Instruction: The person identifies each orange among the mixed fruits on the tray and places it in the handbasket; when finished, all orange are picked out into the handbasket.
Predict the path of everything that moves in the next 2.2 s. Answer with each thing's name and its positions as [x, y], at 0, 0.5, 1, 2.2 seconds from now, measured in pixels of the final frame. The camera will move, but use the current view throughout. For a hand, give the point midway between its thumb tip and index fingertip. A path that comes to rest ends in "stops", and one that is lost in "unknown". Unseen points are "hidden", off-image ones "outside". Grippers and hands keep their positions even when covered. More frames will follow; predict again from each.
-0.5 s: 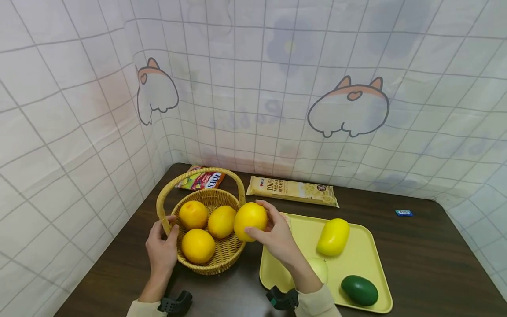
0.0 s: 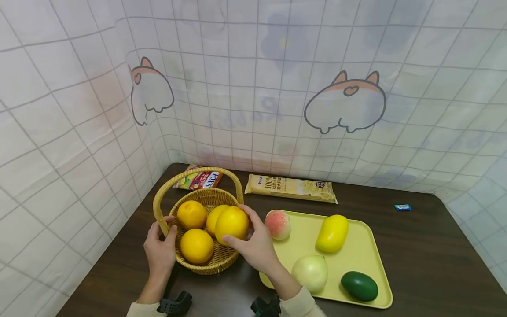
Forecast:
orange: [232, 226] [230, 229] [225, 237] [223, 242]
right hand: [232, 218] [228, 221] [226, 227] [241, 217]

